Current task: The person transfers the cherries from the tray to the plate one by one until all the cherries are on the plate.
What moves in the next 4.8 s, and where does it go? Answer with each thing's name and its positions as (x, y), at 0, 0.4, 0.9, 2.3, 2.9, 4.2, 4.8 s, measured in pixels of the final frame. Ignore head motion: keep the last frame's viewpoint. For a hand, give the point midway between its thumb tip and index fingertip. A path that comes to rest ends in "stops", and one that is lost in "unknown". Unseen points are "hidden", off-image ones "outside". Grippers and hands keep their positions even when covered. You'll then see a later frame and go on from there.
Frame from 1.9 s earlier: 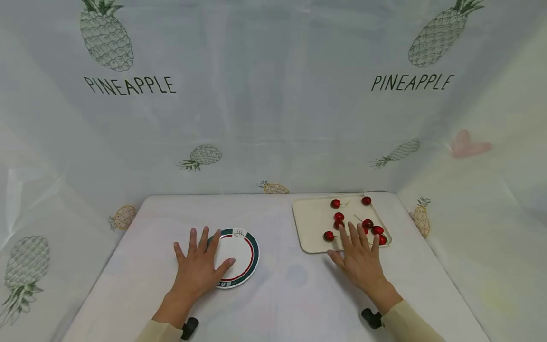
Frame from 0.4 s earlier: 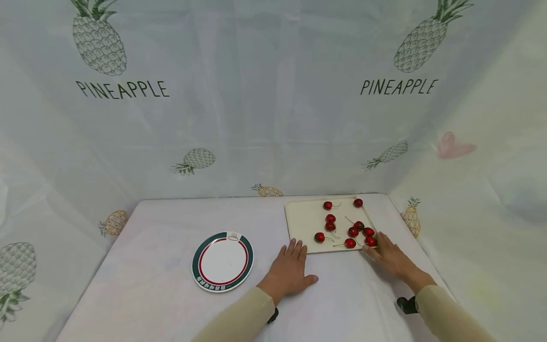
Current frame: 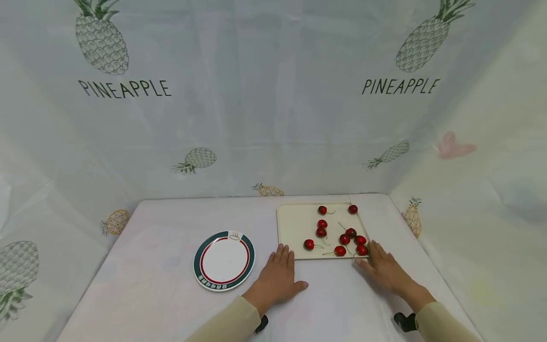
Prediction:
cream rectangular tray: (323, 231) (317, 240) (309, 249) (304, 254) stops
red cherry: (309, 244) (301, 254) (293, 265) (288, 271) stops
red cherry: (321, 233) (315, 243) (307, 251) (301, 257) stops
red cherry: (322, 224) (317, 233) (309, 242) (303, 246) stops
red cherry: (322, 210) (319, 218) (308, 226) (302, 230) stops
left hand: (301, 272) (293, 285) (285, 299) (264, 290) (188, 248) (197, 257) (197, 258)
right hand: (367, 256) (363, 270) (357, 282) (352, 289) (351, 285) (352, 284) (354, 274)

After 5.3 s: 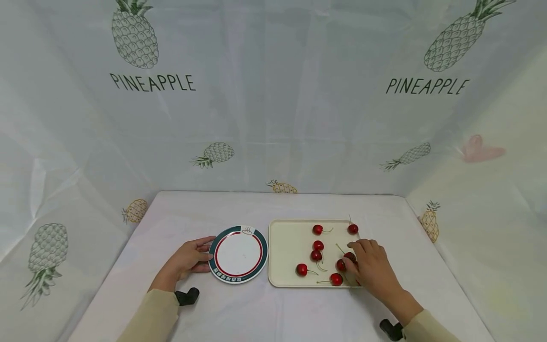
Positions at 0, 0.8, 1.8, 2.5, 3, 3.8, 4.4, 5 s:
red cherry: (302, 270) (301, 270) (291, 251) (260, 239) (233, 245) (223, 252) stops
right hand: (351, 258) (321, 276) (308, 257) (275, 242) (247, 245) (234, 251) stops

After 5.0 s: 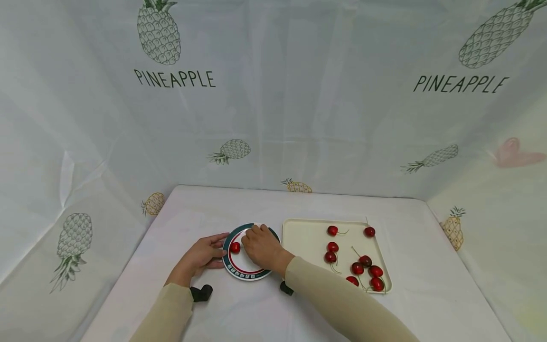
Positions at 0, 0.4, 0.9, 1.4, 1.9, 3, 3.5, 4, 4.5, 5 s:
right hand: (247, 249) (247, 247) (250, 245) (265, 244) (298, 246) (347, 277) (346, 276) (345, 276) (345, 273) (341, 265)

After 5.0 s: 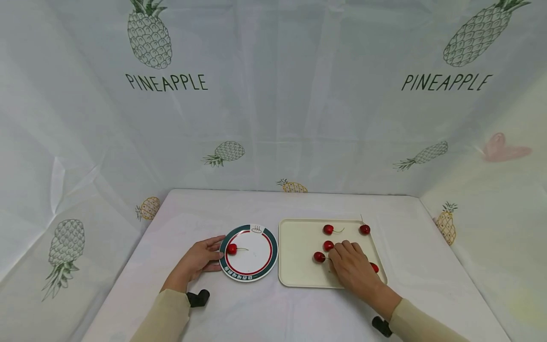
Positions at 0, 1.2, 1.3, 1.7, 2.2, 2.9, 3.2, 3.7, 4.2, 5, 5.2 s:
red cherry: (319, 257) (287, 243) (282, 242) (266, 245) (245, 252) (232, 259) stops
right hand: (337, 263) (302, 247) (297, 246) (278, 248) (256, 253) (243, 259) (242, 260) (244, 260) (251, 256) (305, 241) (317, 244)

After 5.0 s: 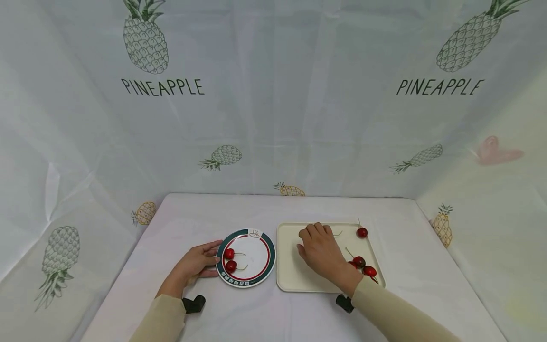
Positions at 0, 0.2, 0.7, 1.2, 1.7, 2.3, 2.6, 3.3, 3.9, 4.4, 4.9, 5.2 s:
red cherry: (326, 249) (326, 249) (326, 249) (326, 249) (326, 249) (327, 250) (326, 250) (322, 244) (305, 238) (284, 235) (256, 237) (243, 238)
right hand: (303, 244) (315, 248) (336, 260) (344, 262) (346, 260) (345, 263) (346, 258) (338, 250) (320, 243) (297, 238) (267, 240) (254, 241)

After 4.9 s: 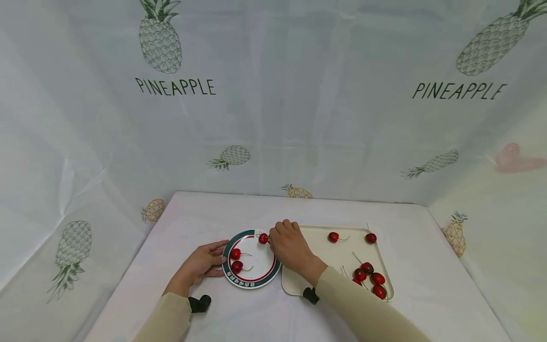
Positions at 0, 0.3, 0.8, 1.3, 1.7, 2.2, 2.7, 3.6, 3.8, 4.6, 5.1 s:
red cherry: (263, 238) (250, 239) (242, 243) stops
right hand: (274, 242) (261, 243) (250, 245) (251, 249) (250, 251) (264, 243) (291, 239) (348, 240) (353, 241) stops

